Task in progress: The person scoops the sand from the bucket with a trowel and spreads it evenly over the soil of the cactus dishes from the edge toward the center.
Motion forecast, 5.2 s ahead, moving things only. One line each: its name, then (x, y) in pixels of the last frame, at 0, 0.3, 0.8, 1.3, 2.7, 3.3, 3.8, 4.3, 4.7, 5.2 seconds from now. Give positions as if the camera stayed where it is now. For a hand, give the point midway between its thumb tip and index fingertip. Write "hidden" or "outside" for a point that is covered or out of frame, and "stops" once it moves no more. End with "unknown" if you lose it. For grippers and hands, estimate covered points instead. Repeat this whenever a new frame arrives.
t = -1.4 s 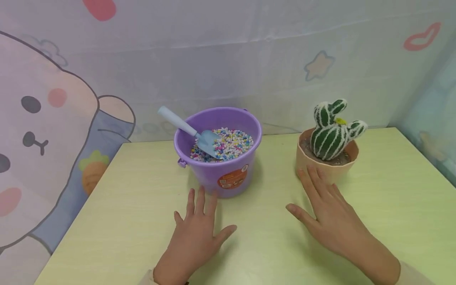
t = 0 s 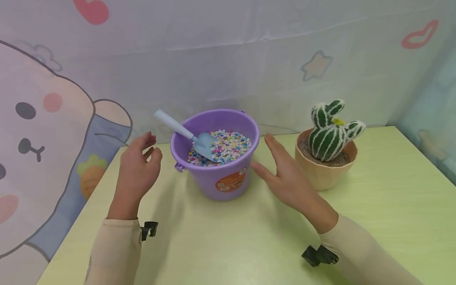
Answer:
left hand: (156, 140) (154, 131) (158, 122) (163, 117) (176, 106) (176, 107) (174, 117) (179, 118) (182, 121) (185, 124)
right hand: (256, 148) (254, 145) (250, 142) unknown

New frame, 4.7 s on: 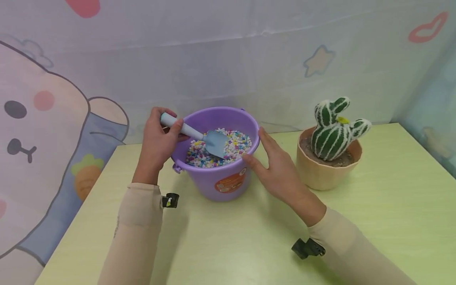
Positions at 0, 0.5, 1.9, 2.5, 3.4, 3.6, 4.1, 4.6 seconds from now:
light blue plastic trowel: (197, 135) (198, 136) (204, 140) (203, 140) (202, 130) (201, 128) (201, 128) (208, 123)
left hand: (180, 120) (183, 123) (188, 125) (186, 124) (176, 120) (175, 120) (175, 119) (179, 116)

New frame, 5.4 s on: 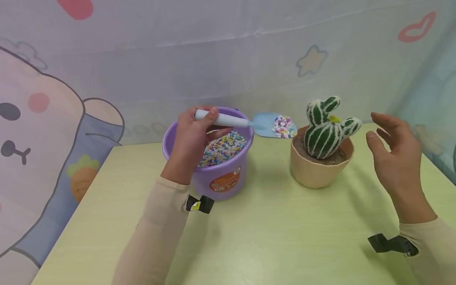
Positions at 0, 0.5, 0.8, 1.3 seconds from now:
light blue plastic trowel: (247, 123) (255, 126) (259, 125) (263, 127)
left hand: (216, 113) (226, 114) (229, 113) (234, 114)
right hand: (361, 124) (346, 132) (339, 140) (333, 145)

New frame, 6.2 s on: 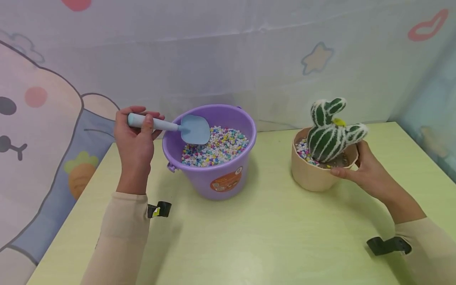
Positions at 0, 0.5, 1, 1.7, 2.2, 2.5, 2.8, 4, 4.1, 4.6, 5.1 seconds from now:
light blue plastic trowel: (172, 127) (179, 126) (184, 128) (187, 130) (191, 132) (190, 132) (190, 132) (195, 135) stops
left hand: (152, 114) (163, 116) (167, 120) (171, 122) (174, 122) (173, 121) (172, 120) (180, 122) (181, 122) stops

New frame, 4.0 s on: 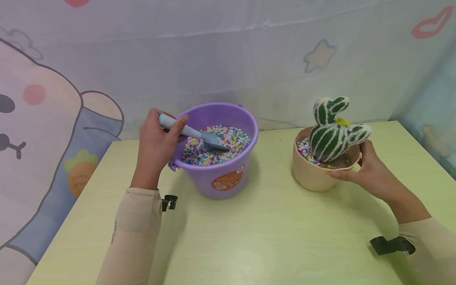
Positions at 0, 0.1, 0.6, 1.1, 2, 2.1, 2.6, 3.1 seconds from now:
left hand: (182, 121) (182, 121) (181, 126) (182, 125) (184, 126) (184, 127) (187, 123) (185, 111)

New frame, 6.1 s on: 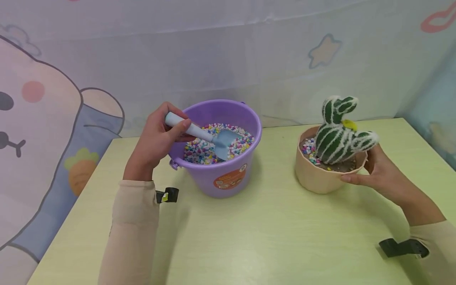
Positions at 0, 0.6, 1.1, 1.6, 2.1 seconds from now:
left hand: (189, 122) (190, 123) (187, 118) (183, 115) (178, 113)

